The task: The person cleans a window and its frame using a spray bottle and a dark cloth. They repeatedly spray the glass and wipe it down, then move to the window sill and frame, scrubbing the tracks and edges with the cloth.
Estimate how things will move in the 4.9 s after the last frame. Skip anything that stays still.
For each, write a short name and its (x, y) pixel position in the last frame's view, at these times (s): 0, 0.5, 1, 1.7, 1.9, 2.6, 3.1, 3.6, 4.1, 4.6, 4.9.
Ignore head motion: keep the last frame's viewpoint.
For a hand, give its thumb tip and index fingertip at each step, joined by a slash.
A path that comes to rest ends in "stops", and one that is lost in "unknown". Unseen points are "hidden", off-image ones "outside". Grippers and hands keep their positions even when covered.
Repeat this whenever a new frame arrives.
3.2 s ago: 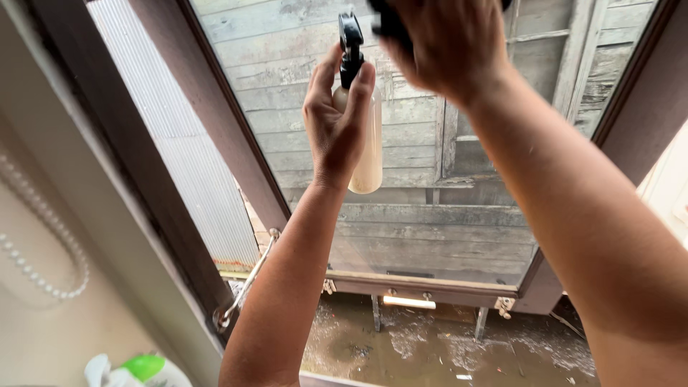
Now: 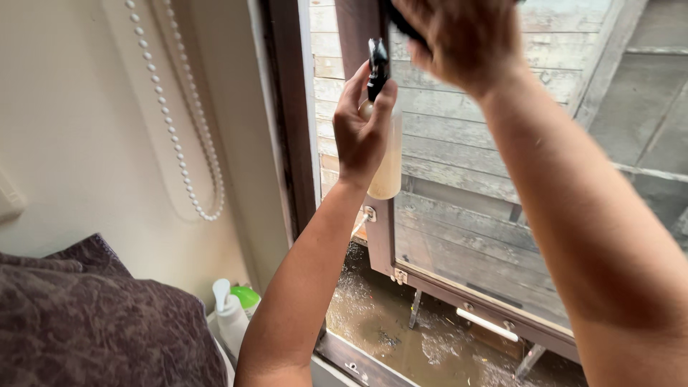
white spray bottle with black nozzle: (385, 138) (393, 158) (395, 180) (487, 218) (552, 232) (477, 238) (467, 276) outside outside outside outside
black cleaning cloth: hidden (496, 48) (537, 80) (592, 123) outside (650, 93) (535, 176) (628, 292) outside outside outside
left hand: (392, 85)/(375, 62) (402, 108)/(387, 83) (402, 135)/(387, 112) (512, 178)/(482, 142) (592, 197)/(558, 155) (497, 201)/(477, 169) (486, 245)/(470, 217) (502, 344)/(493, 316) outside outside outside

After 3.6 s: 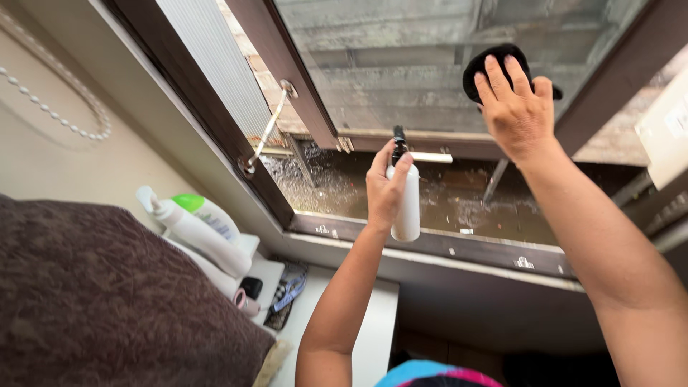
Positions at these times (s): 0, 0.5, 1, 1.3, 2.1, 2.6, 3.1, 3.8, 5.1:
white spray bottle with black nozzle: (405, 196) (436, 266) (475, 303) (465, 295) (388, 300) (424, 293) (418, 298) (396, 290) (364, 276)
black cleaning cloth: (499, 73) (467, 236) (532, 244) (527, 238) (407, 230) (486, 234) (478, 235) (424, 237) (393, 235)
left hand: (407, 156)/(401, 140) (430, 229)/(423, 215) (474, 260)/(471, 253) (472, 253)/(472, 259) (384, 255)/(387, 251) (427, 249)/(429, 246) (418, 254)/(419, 249) (395, 249)/(400, 251) (357, 238)/(363, 246)
right hand: (484, 100)/(481, 78) (458, 247)/(461, 232) (525, 241)/(534, 235) (520, 237)/(530, 232) (392, 231)/(398, 224) (477, 232)/(486, 228) (471, 232)/(478, 231) (414, 235)/(420, 225) (386, 234)/(391, 227)

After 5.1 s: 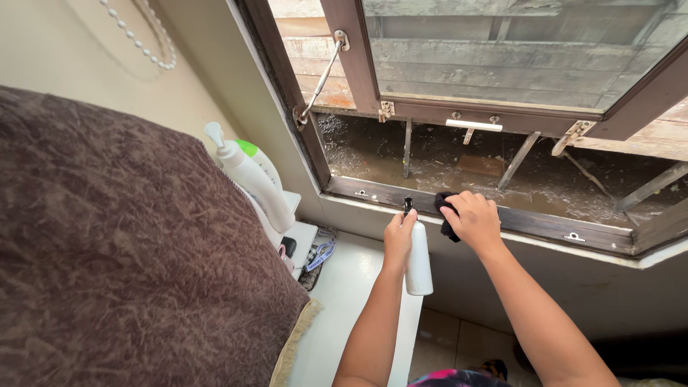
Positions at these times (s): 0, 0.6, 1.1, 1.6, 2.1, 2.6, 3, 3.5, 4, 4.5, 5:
white spray bottle with black nozzle: (417, 252) (382, 261) (388, 248) (381, 239) (360, 245) (359, 237) (355, 250) (378, 260) (425, 269) (486, 275) (559, 275)
black cleaning cloth: (449, 211) (376, 198) (405, 206) (409, 201) (342, 188) (362, 194) (334, 193) (365, 201) (424, 209) (512, 217) (608, 228)
left hand: (413, 212)/(416, 220) (364, 226)/(372, 223) (379, 210)/(385, 218) (362, 205)/(369, 203) (343, 210)/(351, 210) (336, 207)/(343, 207) (332, 220)/(337, 220) (356, 226)/(361, 224) (410, 227)/(415, 226) (482, 229)/(483, 232) (575, 229)/(570, 241)
right hand: (442, 210)/(447, 203) (368, 198)/(371, 190) (394, 207)/(402, 200) (407, 207)/(403, 189) (342, 191)/(343, 183) (358, 199)/(358, 187) (327, 193)/(333, 184) (359, 203)/(364, 195) (418, 210)/(425, 202) (509, 213)/(518, 210) (603, 225)/(613, 225)

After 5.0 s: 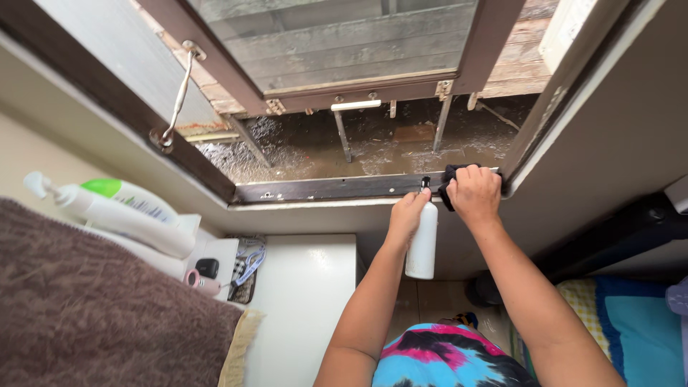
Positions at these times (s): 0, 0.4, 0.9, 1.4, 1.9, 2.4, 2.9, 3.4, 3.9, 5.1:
white spray bottle with black nozzle: (423, 234) (392, 240) (380, 248) (375, 257) (378, 255) (408, 248) (407, 248) (411, 248) (405, 254) (405, 254)
black cleaning cloth: (456, 183) (438, 177) (386, 187) (394, 189) (389, 187) (477, 177) (495, 166) (432, 182) (421, 183) (427, 187)
left hand: (426, 190)/(428, 202) (379, 197)/(388, 203) (369, 205)/(377, 206) (364, 214)/(373, 215) (368, 212)/(374, 208) (408, 204)/(415, 205) (405, 205)/(412, 205) (408, 205)/(415, 205) (403, 211)/(409, 208) (401, 210)/(409, 208)
right hand: (452, 181)/(459, 179) (429, 174)/(439, 175) (380, 181)/(387, 177) (387, 185)/(392, 175) (385, 189)/(385, 179) (461, 173)/(462, 176) (460, 170)/(463, 170) (427, 171)/(434, 172) (416, 177)/(426, 173) (420, 184)/(431, 185)

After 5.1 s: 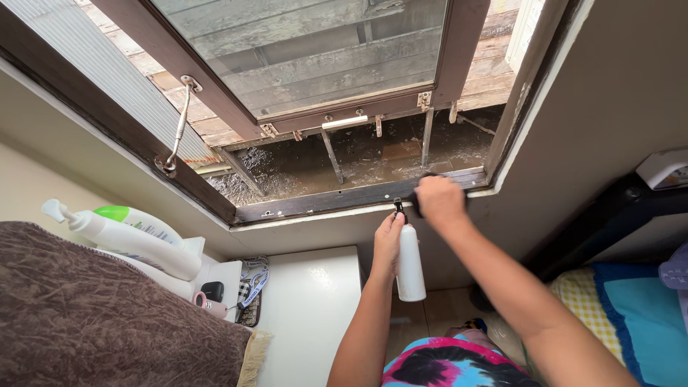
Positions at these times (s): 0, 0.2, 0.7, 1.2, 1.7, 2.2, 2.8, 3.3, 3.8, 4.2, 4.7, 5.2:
white spray bottle with black nozzle: (409, 256) (405, 256) (392, 260) (383, 260) (369, 266) (331, 267) (306, 284) (285, 292) (271, 258) (265, 235) (255, 250) (251, 247)
black cleaning cloth: (424, 192) (405, 199) (428, 178) (417, 185) (384, 197) (321, 214) (264, 232) (256, 231) (247, 225) (242, 214) (223, 214) (227, 217)
left hand: (401, 214)/(408, 213) (394, 214)/(402, 214) (380, 220)/(385, 214) (365, 222)/(371, 217) (349, 230)/(355, 225) (305, 238)/(308, 233) (270, 267)/(272, 261) (252, 273)/(256, 267) (247, 236)/(241, 237) (249, 209)/(243, 217) (231, 234)/(221, 240) (230, 229)/(221, 234)
right hand: (416, 190)/(426, 190) (401, 198)/(411, 195) (418, 173)/(430, 170) (416, 183)/(425, 175) (383, 198)/(387, 186) (322, 215)/(323, 203) (263, 232)/(265, 221) (254, 230)/(256, 220) (245, 224)/(247, 214) (252, 218)/(249, 210) (222, 209)/(225, 204) (228, 215)/(231, 208)

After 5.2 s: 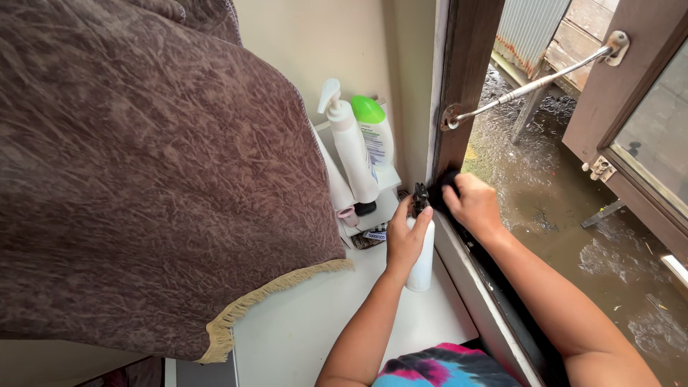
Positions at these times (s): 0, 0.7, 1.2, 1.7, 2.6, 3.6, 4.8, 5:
black cleaning cloth: (444, 188) (442, 193) (449, 190) (451, 192) (453, 189) (442, 192) (451, 161) (464, 158)
left hand: (429, 210)/(419, 197) (425, 213)/(413, 198) (428, 217)/(418, 202) (432, 216)/(422, 201) (441, 202)/(432, 188) (424, 207)/(413, 190) (445, 206)/(427, 184) (441, 207)/(427, 186)
right hand: (447, 186)/(458, 185) (446, 188)/(455, 185) (453, 190)/(463, 189) (457, 198)/(462, 201) (450, 198)/(459, 198) (443, 191)/(453, 190) (470, 143)/(474, 146) (473, 151)/(479, 155)

